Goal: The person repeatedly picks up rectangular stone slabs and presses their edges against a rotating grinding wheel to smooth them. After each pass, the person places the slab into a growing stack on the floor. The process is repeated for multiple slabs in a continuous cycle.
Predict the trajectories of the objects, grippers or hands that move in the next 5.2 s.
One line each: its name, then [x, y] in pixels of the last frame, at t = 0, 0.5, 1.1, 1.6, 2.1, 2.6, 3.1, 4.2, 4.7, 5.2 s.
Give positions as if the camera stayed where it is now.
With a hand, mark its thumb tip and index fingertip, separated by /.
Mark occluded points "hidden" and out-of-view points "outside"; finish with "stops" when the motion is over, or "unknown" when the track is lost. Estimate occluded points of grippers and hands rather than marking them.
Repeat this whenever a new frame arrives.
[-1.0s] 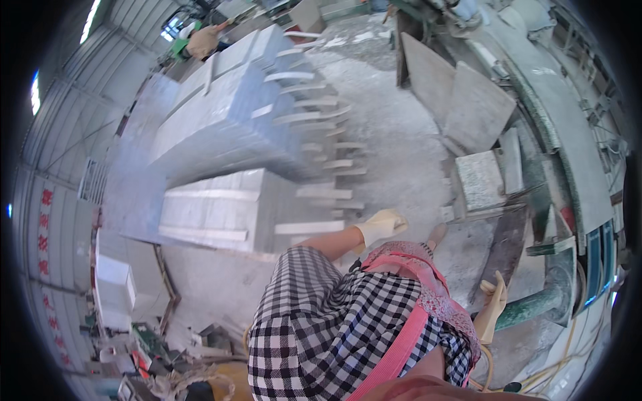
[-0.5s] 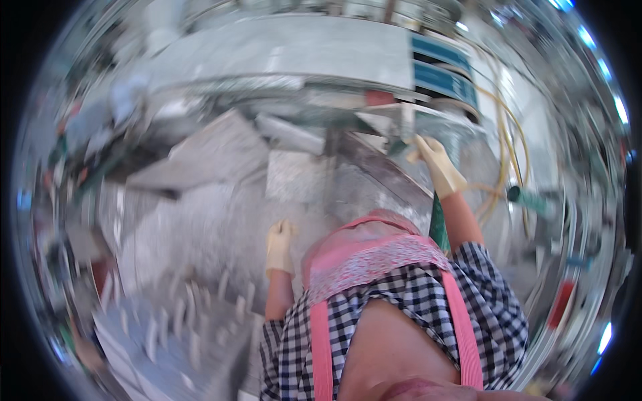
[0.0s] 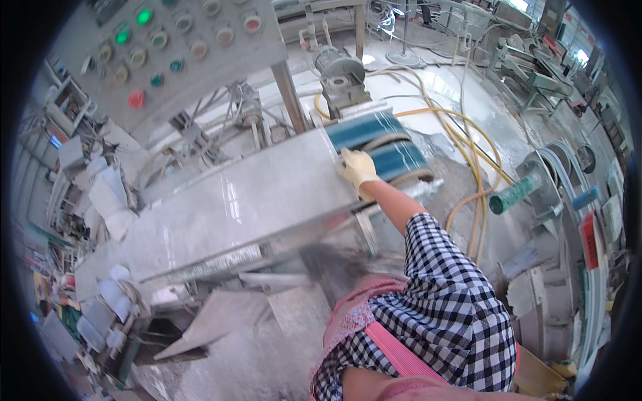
gray rectangular stone slab: [321, 170] [326, 185] [313, 142] [304, 142] [306, 143] [332, 162] [311, 175] [297, 177] [303, 174] [322, 159]
gray rectangular stone slab: hidden hidden [284, 193] [266, 196] [266, 201] [277, 195] [317, 180] [314, 180] [314, 181] [321, 173]
gray rectangular stone slab: hidden hidden hidden hidden hidden [242, 214] [242, 214] [298, 188] [313, 184] [319, 176]
gray rectangular stone slab: hidden hidden hidden hidden hidden hidden hidden [249, 215] [256, 218] [263, 199]
left hand: [299, 352]/[309, 352] [284, 328]/[292, 327] [259, 257]/[263, 252] [294, 187]/[267, 175] [292, 184]/[261, 172] [275, 177]/[269, 177] [301, 167]/[309, 167] [287, 177]/[293, 176] [279, 205]/[252, 199] [259, 186]/[260, 186]
right hand: [338, 164]/[343, 155] [332, 184]/[340, 172] [330, 172]/[325, 168] [314, 180]/[309, 174] [314, 186]/[305, 178] [346, 176]/[341, 165] [320, 185]/[321, 167] [316, 185]/[320, 161] [329, 197]/[329, 172] [328, 181]/[334, 162]

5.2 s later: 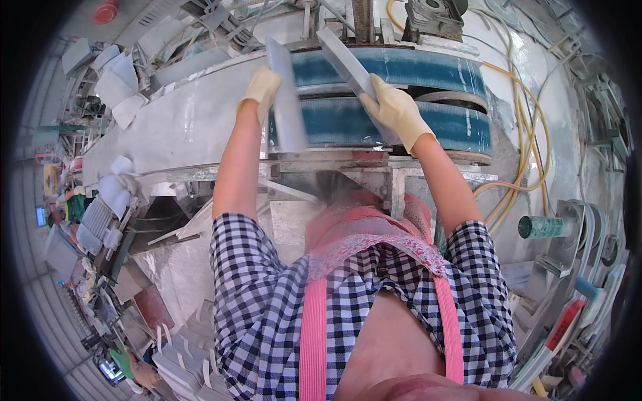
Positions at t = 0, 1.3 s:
gray rectangular stone slab: [359, 83] [346, 88]
gray rectangular stone slab: [356, 85] [343, 90]
gray rectangular stone slab: [353, 87] [340, 92]
gray rectangular stone slab: [286, 96] [335, 94]
left hand: [285, 80]/[287, 80] [247, 95]/[242, 93]

